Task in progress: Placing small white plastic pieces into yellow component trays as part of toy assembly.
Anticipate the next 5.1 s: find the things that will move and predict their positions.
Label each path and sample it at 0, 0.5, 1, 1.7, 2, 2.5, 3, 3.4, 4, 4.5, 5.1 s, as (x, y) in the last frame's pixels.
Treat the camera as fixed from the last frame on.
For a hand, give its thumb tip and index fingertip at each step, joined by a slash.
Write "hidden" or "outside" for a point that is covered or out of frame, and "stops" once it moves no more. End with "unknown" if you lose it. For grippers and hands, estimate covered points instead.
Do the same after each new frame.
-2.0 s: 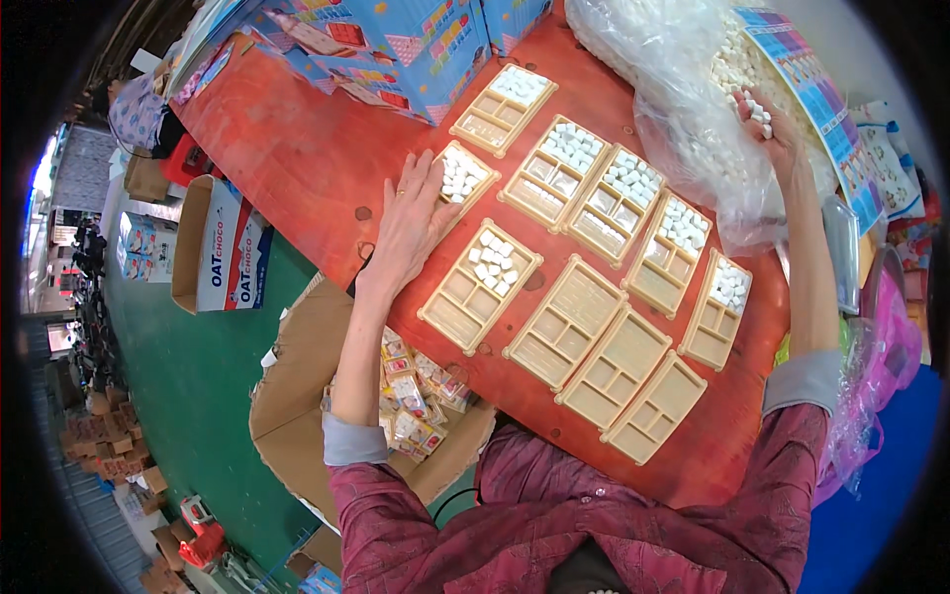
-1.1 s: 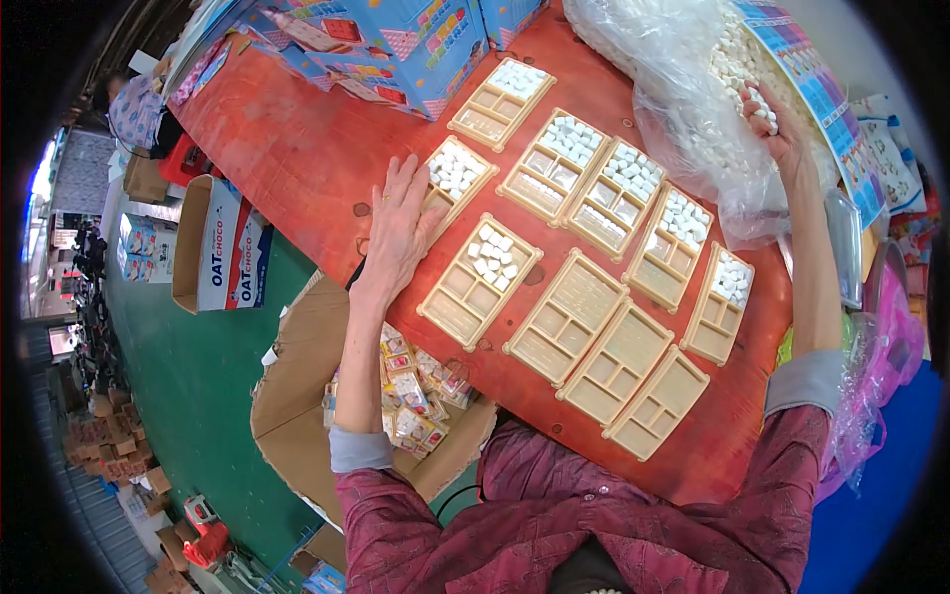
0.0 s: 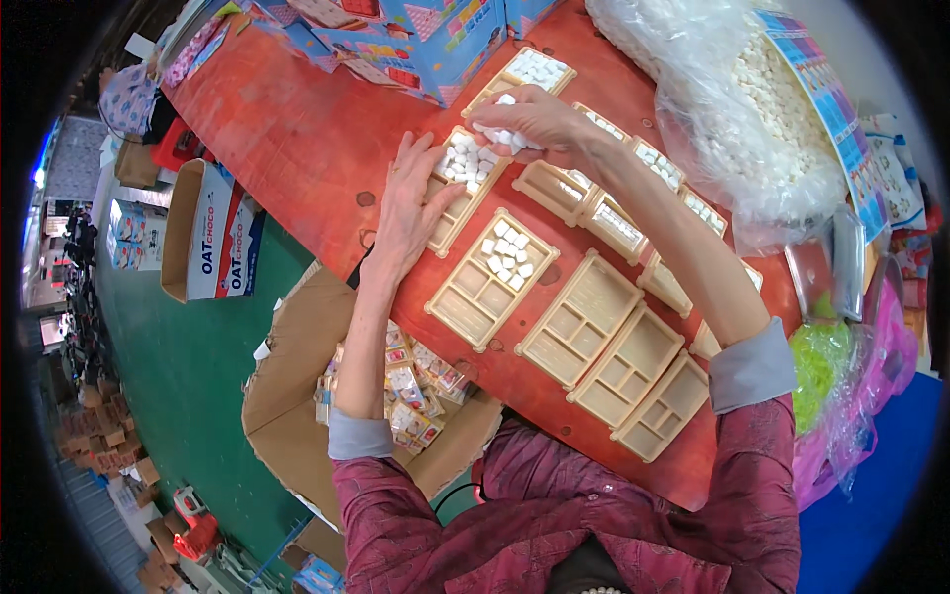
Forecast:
handful of small white plastic pieces: (502, 131) (476, 138) (469, 141) (483, 158) (484, 168) (456, 145) (458, 144) (472, 127) (573, 126) (607, 157) (609, 173)
left hand: (461, 190)/(446, 150) (462, 190)/(454, 155) (460, 189)/(454, 159) (456, 188)/(438, 140) (451, 190)/(435, 146) (447, 195)/(439, 167) (446, 192)/(433, 162) (451, 193)/(432, 144) (484, 197)/(456, 129) (467, 192)/(439, 127) (449, 214)/(424, 160)
right hand: (465, 115)/(471, 127) (444, 121)/(452, 135) (431, 135)/(445, 143) (465, 166)/(475, 158) (471, 180)/(473, 171) (444, 153)/(447, 145) (445, 150)/(447, 145) (452, 139)/(452, 127) (534, 113)/(537, 127) (576, 124)/(569, 137) (577, 137)/(569, 149)

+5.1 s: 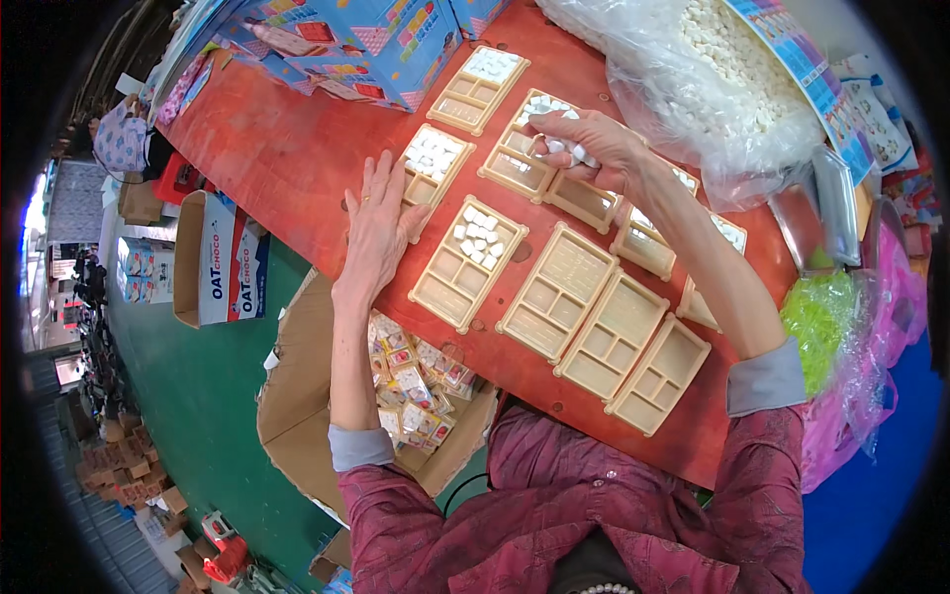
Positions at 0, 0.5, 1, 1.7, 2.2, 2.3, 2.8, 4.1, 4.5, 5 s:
handful of small white plastic pieces: (568, 148) (559, 145) (479, 144) (452, 158) (483, 153) (488, 152) (500, 152) (509, 152) (520, 148) (558, 139)
left hand: (426, 208)/(399, 162) (412, 217)/(394, 176) (409, 199)/(395, 166) (418, 150)/(419, 143) (403, 160)/(397, 150) (405, 159)/(399, 151) (401, 159)/(395, 155) (459, 202)/(422, 144) (454, 199)/(420, 141) (460, 195)/(430, 137)
right hand: (531, 118)/(528, 132) (515, 117)/(516, 131) (444, 114)/(445, 141) (408, 132)/(414, 154) (445, 131)/(443, 148) (448, 129)/(445, 146) (459, 129)/(458, 146) (471, 126)/(467, 143) (484, 119)/(477, 137) (529, 106)/(519, 124)

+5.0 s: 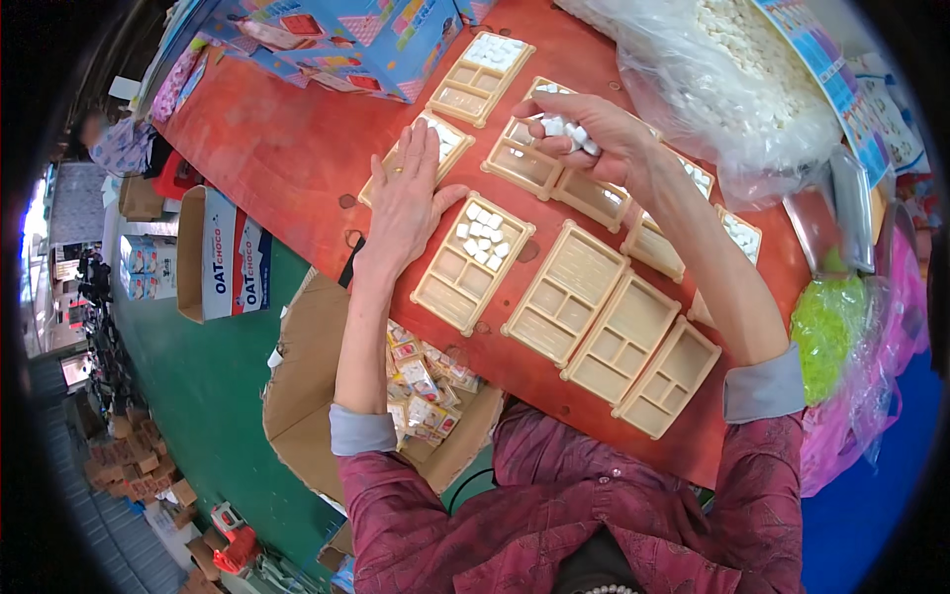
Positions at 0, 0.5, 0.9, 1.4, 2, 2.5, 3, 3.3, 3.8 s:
yellow compartment tray: (473, 261) (473, 261) (473, 261) (462, 239) hidden hidden hidden (476, 231) (470, 246)
handful of small white plastic pieces: (566, 132) (602, 142) (645, 159) (664, 205) (598, 240) (622, 255) (609, 252) (529, 183) (485, 215)
left hand: (463, 190)/(430, 129) (456, 194)/(429, 137) (498, 310)/(458, 243) (461, 285)/(409, 247) unknown
right hand: (534, 97)/(524, 116) (576, 101)/(559, 117) (629, 118)/(607, 128) (647, 161)/(622, 167) (573, 204)/(558, 213) (597, 216)/(578, 228) (577, 214)/(564, 227) (498, 176)/(494, 181) (482, 234)/(473, 206)

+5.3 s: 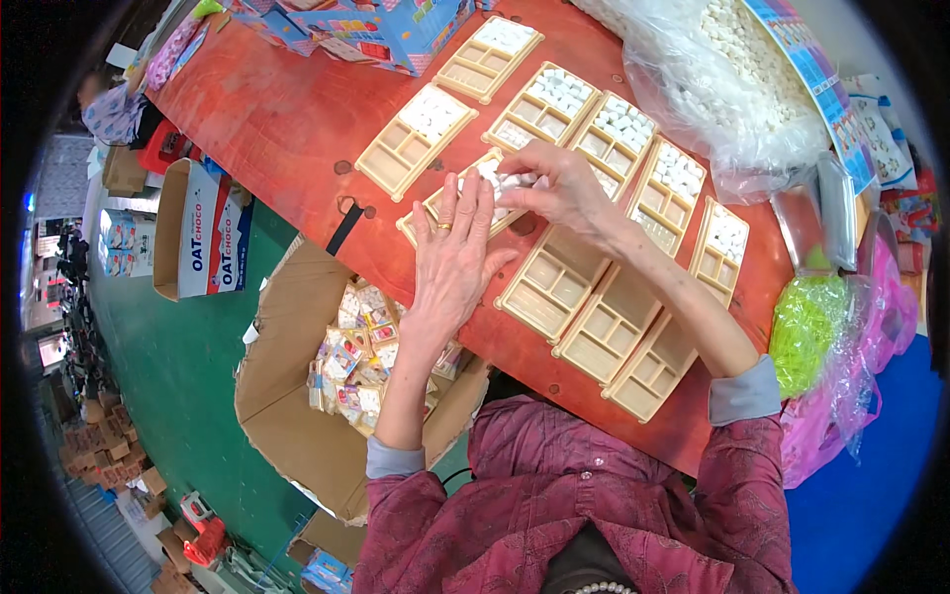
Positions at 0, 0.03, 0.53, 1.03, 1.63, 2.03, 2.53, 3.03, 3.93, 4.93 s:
left hand: (512, 254)/(486, 183) (512, 254)/(484, 182) (507, 250)/(482, 184) (504, 245)/(483, 182) (505, 243)/(484, 183) (511, 244)/(483, 184) (506, 246)/(490, 178) (506, 240)/(470, 177) (487, 232)/(451, 178) (485, 228)/(470, 182)
right hand: (506, 191)/(505, 174) (506, 189)/(507, 174) (512, 186)/(512, 177) (527, 229)/(530, 218) (523, 208)/(529, 197) (501, 161)/(506, 153) (499, 163)/(505, 158) (503, 182)/(511, 183) (472, 197)/(476, 193) (507, 203)/(512, 201)

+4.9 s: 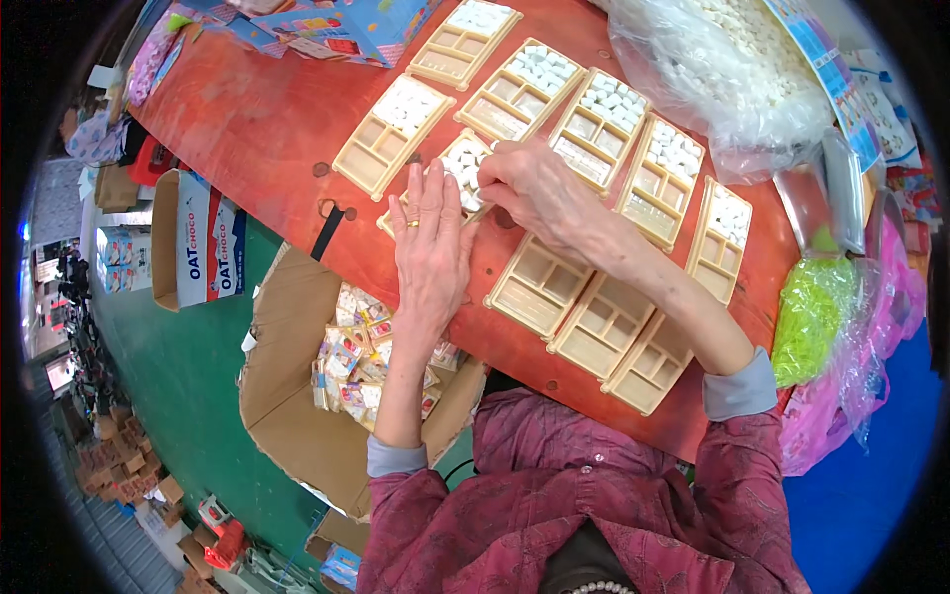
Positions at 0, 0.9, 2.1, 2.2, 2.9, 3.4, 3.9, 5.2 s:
handful of small white plastic pieces: hidden hidden hidden hidden hidden (562, 193) hidden (647, 130)
left hand: (471, 220)/(452, 173) (473, 219)/(450, 178) (487, 224)/(455, 177) (487, 225)/(456, 178) (484, 225)/(459, 181) (489, 231)/(473, 180) (494, 231)/(476, 182) (475, 220)/(466, 169)
right hand: (492, 194)/(499, 191) (471, 178)/(480, 175) (482, 186)/(485, 185) (482, 187)/(486, 185) (488, 173)/(495, 173) (524, 158)/(524, 171) (506, 145)/(510, 144) (605, 113)/(604, 123)

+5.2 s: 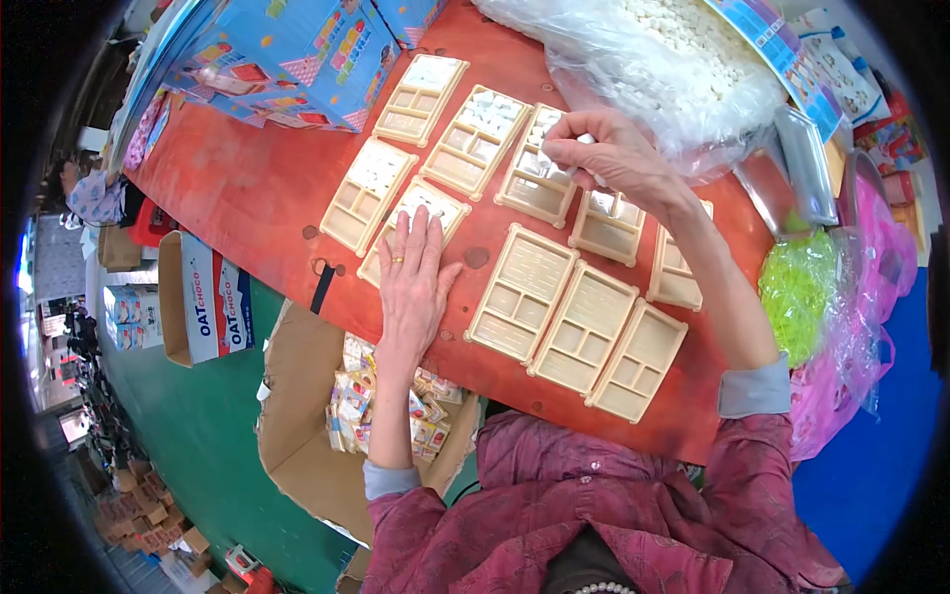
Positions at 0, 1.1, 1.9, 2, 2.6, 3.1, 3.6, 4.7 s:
yellow compartment tray: (521, 293) (507, 286) (508, 287) (511, 286) (512, 288) (512, 287) (493, 278) (490, 269)
handful of small white plastic pieces: (588, 157) hidden (527, 279) (533, 275) (527, 256) stops
small white plastic piece: hidden hidden hidden hidden hidden (566, 280) (566, 280) (485, 248)
left hand: (451, 263)/(436, 218) (536, 344)/(526, 301) (539, 342)/(528, 299) (540, 341)/(530, 299) (539, 342)/(530, 303) (540, 342)/(529, 302) (518, 328)/(507, 294) (485, 257)/(482, 241)
right hand: (545, 149)/(548, 158) (555, 252)/(563, 246) (530, 260)/(534, 250) (541, 252)/(547, 243) (543, 251)/(550, 244) (568, 201)/(571, 195) (700, 38)/(698, 27) (671, 67)/(668, 53)

